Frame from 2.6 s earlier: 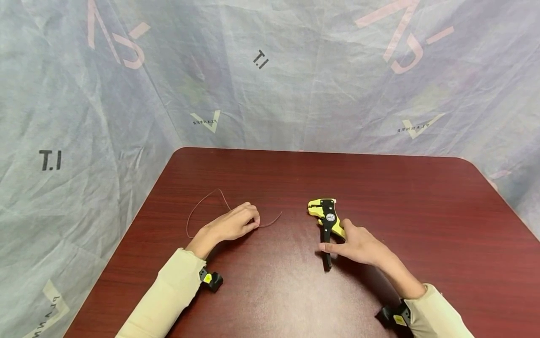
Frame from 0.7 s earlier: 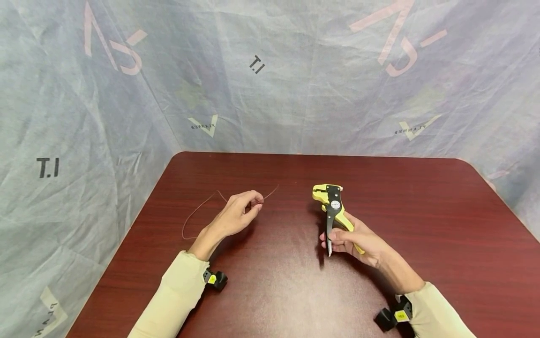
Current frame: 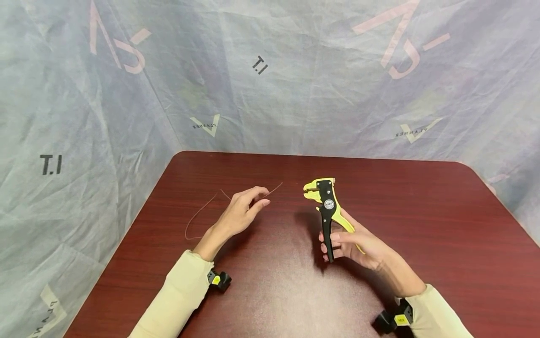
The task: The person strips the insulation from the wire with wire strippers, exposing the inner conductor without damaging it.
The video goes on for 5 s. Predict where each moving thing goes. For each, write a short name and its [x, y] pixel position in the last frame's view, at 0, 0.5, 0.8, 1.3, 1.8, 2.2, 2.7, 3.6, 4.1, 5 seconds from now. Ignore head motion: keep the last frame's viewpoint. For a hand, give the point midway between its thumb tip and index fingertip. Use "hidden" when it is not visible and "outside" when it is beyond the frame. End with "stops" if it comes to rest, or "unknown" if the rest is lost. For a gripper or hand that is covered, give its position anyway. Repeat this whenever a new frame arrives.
yellow and black wire stripper: [329, 208] [325, 203] [321, 203] [321, 205] [320, 208] [319, 211] [317, 213] stops
thin red-brown wire: [202, 207] [209, 209] [213, 206] [220, 210] [226, 208] [229, 208] [232, 208] [232, 208] [230, 209] [278, 198]
left hand: [270, 199] [268, 191] [266, 190] [271, 191] [276, 193] [278, 196] [283, 198] [283, 199] [281, 198] [279, 202]
right hand: [328, 221] [319, 228] [314, 229] [313, 229] [313, 232] [312, 237] [310, 240] [310, 245] [307, 248] [310, 253]

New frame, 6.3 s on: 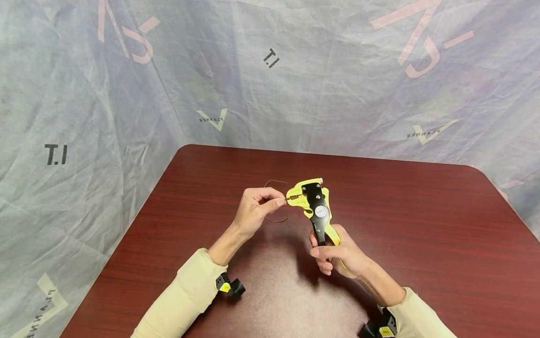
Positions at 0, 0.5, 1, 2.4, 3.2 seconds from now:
yellow and black wire stripper: [321, 216] [318, 217] [315, 219] [346, 217] [335, 222]
thin red-brown wire: [267, 184] [260, 186] [256, 187] [260, 229] [243, 191]
left hand: [286, 204] [282, 205] [279, 207] [271, 205] [276, 213]
right hand: [316, 253] [314, 255] [311, 256] [336, 250] [333, 249]

